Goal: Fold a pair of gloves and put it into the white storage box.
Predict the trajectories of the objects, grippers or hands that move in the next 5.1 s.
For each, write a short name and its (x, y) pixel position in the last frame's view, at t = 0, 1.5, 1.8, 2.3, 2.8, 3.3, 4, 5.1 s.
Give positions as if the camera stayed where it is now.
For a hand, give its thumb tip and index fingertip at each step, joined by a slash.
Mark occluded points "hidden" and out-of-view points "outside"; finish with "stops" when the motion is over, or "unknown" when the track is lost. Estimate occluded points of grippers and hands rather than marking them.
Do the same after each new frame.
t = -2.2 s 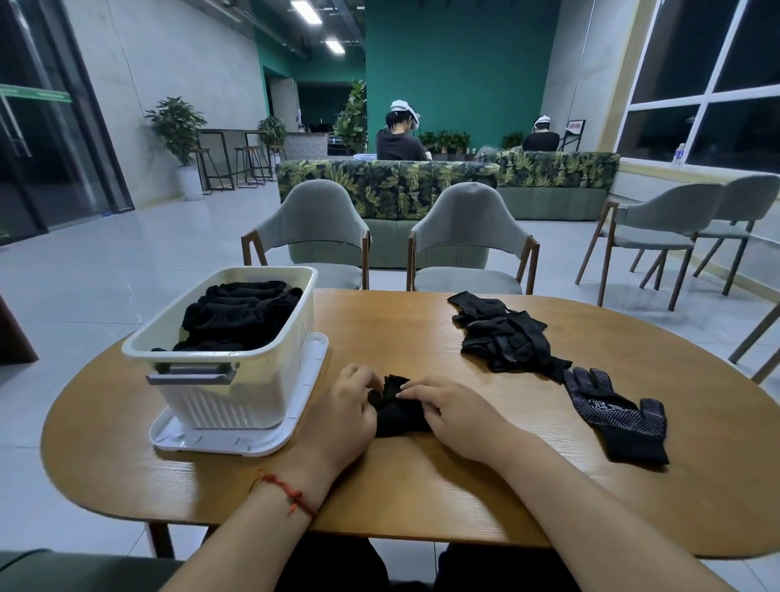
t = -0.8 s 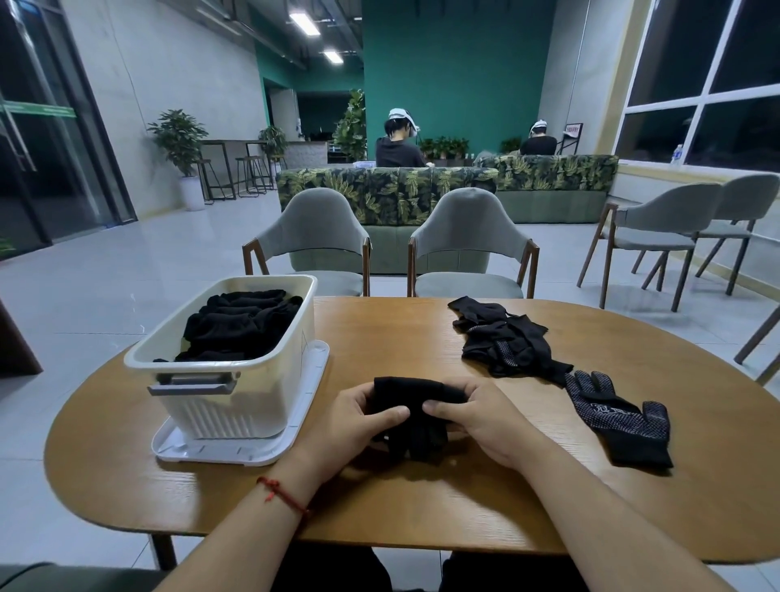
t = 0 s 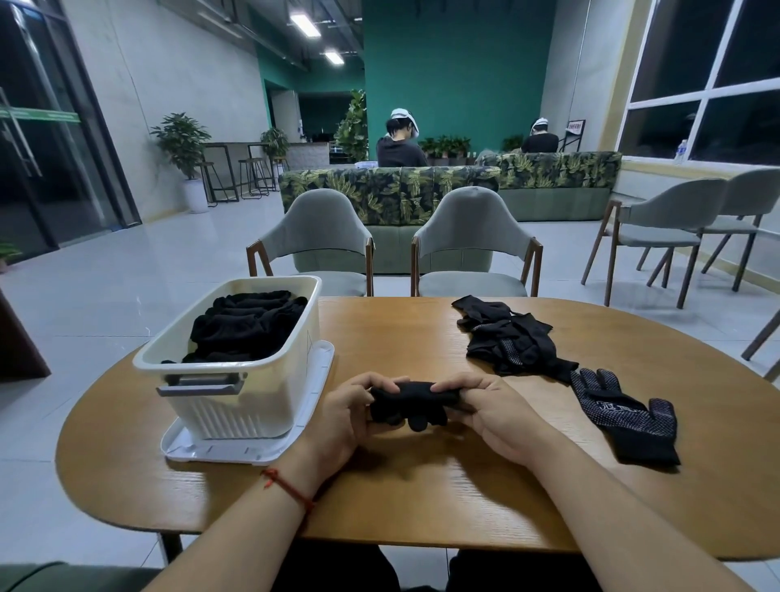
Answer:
folded pair of black gloves: (413, 404) (221, 337) (222, 340) hidden hidden hidden hidden hidden
black knit glove: hidden hidden hidden hidden hidden (527, 341) (459, 395) (410, 392)
black knit glove: hidden hidden hidden hidden hidden hidden (491, 334) (522, 345)
left hand: (378, 400)/(395, 396) (201, 342)/(205, 334) (207, 346)/(212, 336) (315, 296)/(312, 299) (438, 387)/(433, 385) (427, 386)/(431, 382) (455, 396)/(452, 395) (392, 376)/(388, 355)
right hand: (454, 397)/(435, 395) (239, 332)/(245, 325) (239, 346)/(246, 336) (355, 316)/(354, 306) (509, 371)/(509, 353) (530, 352)/(518, 329) (488, 380)/(485, 340) (545, 342)/(538, 347)

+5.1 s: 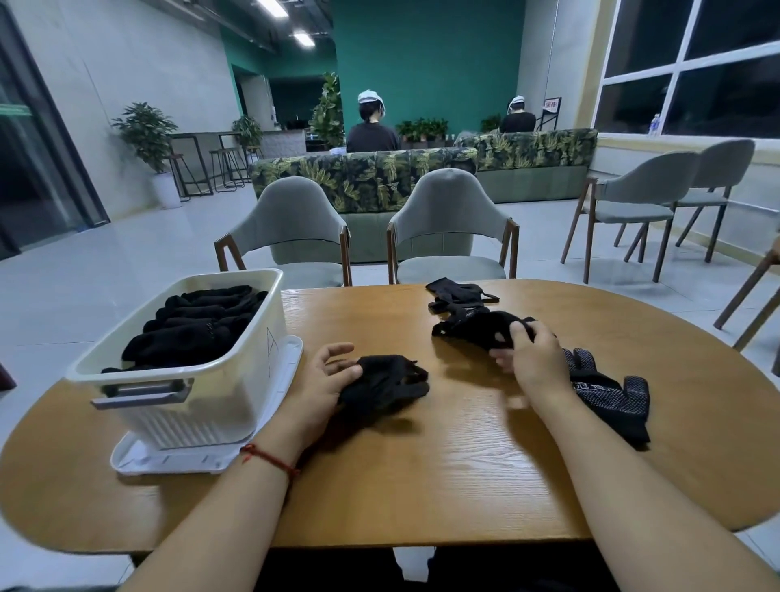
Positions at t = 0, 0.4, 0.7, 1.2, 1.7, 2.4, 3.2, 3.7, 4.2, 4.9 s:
black knit glove: (380, 385) (367, 385) (369, 382) (372, 391) (377, 401) (381, 416) (376, 442) (368, 445) (360, 449) (367, 449)
black knit glove: (494, 330) (496, 322) (491, 329) (473, 335) (478, 335) (480, 326) (365, 396) (365, 393) (363, 401) (368, 404)
left hand: (360, 369)/(355, 348) (336, 393)/(353, 369) (390, 402)/(388, 368) (402, 391)/(390, 360) (405, 386)/(389, 356) (407, 375)/(391, 349) (368, 406)/(358, 393) (362, 412)/(349, 408) (347, 415)/(330, 357) (363, 412)/(358, 405)
right hand: (517, 325)/(510, 331) (531, 326)/(530, 317) (498, 330)/(506, 306) (491, 350)/(485, 304) (489, 335)/(501, 317) (490, 305)/(489, 300) (376, 387)/(359, 373) (376, 416)/(359, 396) (373, 430)/(356, 404) (376, 419)/(372, 412)

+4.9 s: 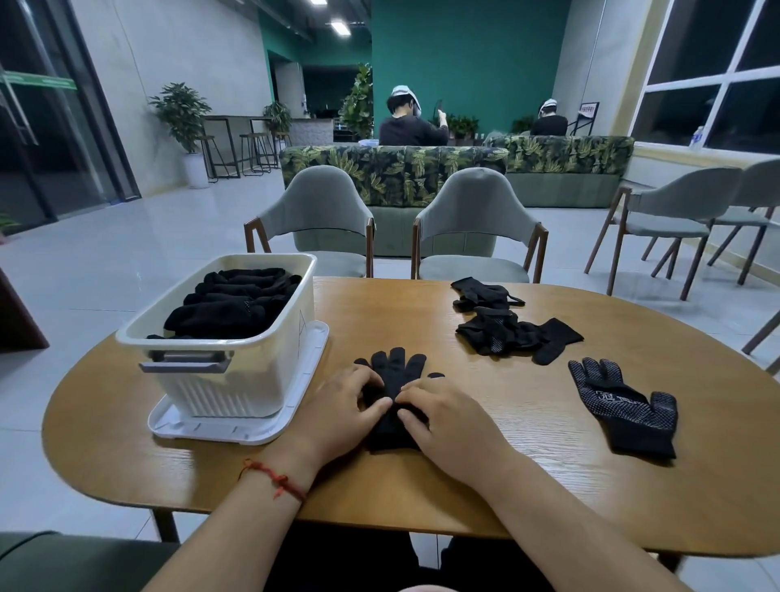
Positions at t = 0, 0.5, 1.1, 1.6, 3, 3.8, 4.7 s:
black knit glove: (390, 437) (401, 424) (400, 414) (400, 416) (398, 405) (394, 397) (404, 395)
left hand: (389, 400)/(383, 393) (396, 440)/(391, 403) (394, 437)/(391, 423) (395, 437)/(391, 429) (387, 389)/(380, 362) (373, 390)/(382, 387) (392, 376)/(396, 375)
right hand: (401, 409)/(397, 401) (423, 410)/(421, 408) (415, 426)/(412, 429) (413, 428)/(414, 431) (415, 400)/(408, 395) (398, 398)/(397, 393) (414, 386)/(413, 377)

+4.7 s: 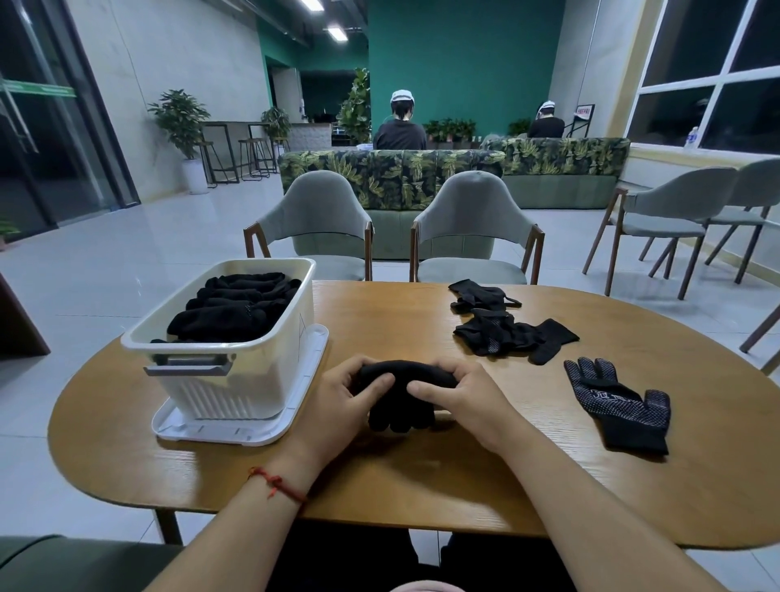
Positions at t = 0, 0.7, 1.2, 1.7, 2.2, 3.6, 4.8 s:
black knit glove: (402, 395) (406, 393) (408, 395) (401, 392) (392, 394) (258, 266) (258, 299)
black knit glove: (402, 392) (406, 389) (408, 393) (401, 390) (392, 391) (257, 264) (258, 299)
left hand: (390, 377)/(394, 376) (374, 357)/(409, 369) (396, 385)/(407, 368) (385, 384)/(396, 370) (371, 388)/(389, 374) (225, 292)/(228, 268) (228, 307)/(242, 292)
right hand: (411, 386)/(411, 378) (419, 380)/(420, 374) (417, 383)/(416, 374) (431, 388)/(419, 367) (437, 396)/(415, 395) (258, 251)/(261, 233) (285, 312)/(293, 298)

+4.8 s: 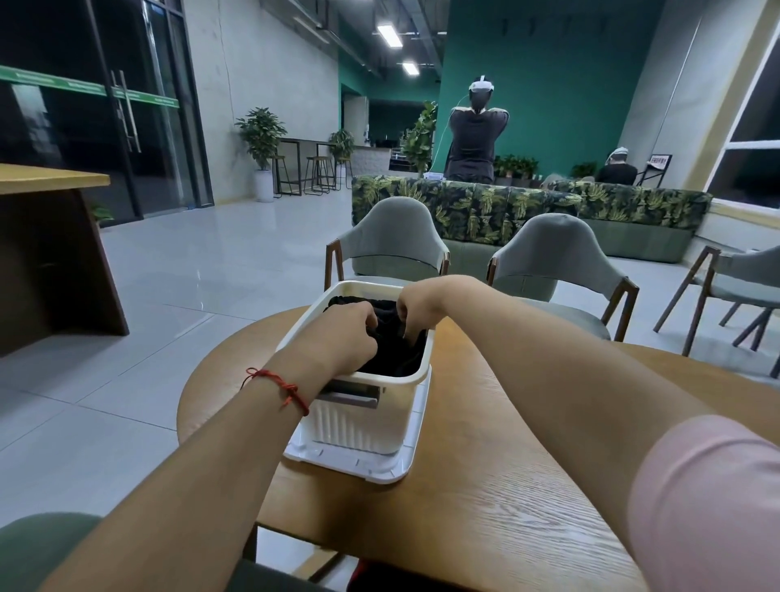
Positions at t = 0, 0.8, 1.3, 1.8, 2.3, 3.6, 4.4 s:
black glove with grip dots: (614, 401) (614, 401) (602, 398) (583, 451) (552, 442) (544, 448) (535, 455)
black face mask: hidden hidden hidden (545, 391) hidden (530, 368) (530, 368)
left hand: (365, 334)/(376, 320) (490, 344)/(504, 331) (525, 422)/(532, 412) (550, 425)/(517, 379) (505, 424)/(505, 424) (543, 466)/(542, 438) (512, 397)/(501, 382)
right hand: (405, 343)/(414, 330) (597, 331)/(566, 332) (620, 395)/(603, 382) (595, 407)/(597, 394) (575, 456)/(571, 397) (612, 423)/(604, 396) (575, 463)/(560, 452)

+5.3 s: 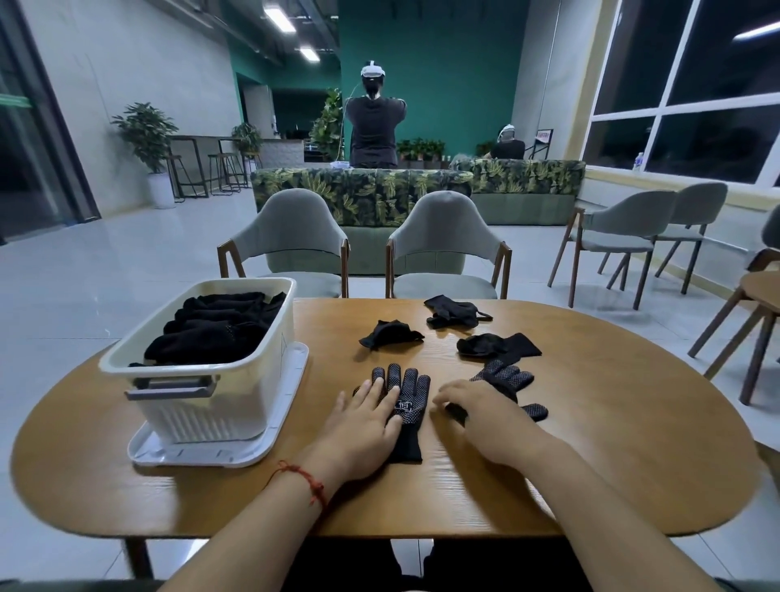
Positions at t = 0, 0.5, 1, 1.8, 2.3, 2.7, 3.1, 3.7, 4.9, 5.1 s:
black glove with grip dots: (401, 410) (399, 417) (406, 418) (402, 450) (391, 455) (390, 457) (400, 453) (397, 448) (391, 445) (392, 438)
black glove with grip dots: (500, 391) (471, 400) (398, 323) (392, 410) (390, 412) (390, 412) (391, 416) stops
left hand: (397, 412)/(395, 381) (399, 428)/(409, 410) (406, 432)/(411, 407) (387, 429)/(391, 418) (377, 435)/(366, 391) (375, 433)/(369, 394) (369, 442)/(387, 431) (357, 442)/(376, 427) (362, 458)/(395, 424) (381, 454)/(402, 425)
right hand: (465, 413)/(433, 402) (454, 370)/(449, 374) (409, 278)/(406, 278) (411, 412)/(408, 405) (403, 433)/(384, 417) (405, 439)/(386, 428) (388, 416)/(377, 394) (417, 390)/(409, 384) (411, 455)/(411, 449) (413, 444)/(408, 438)

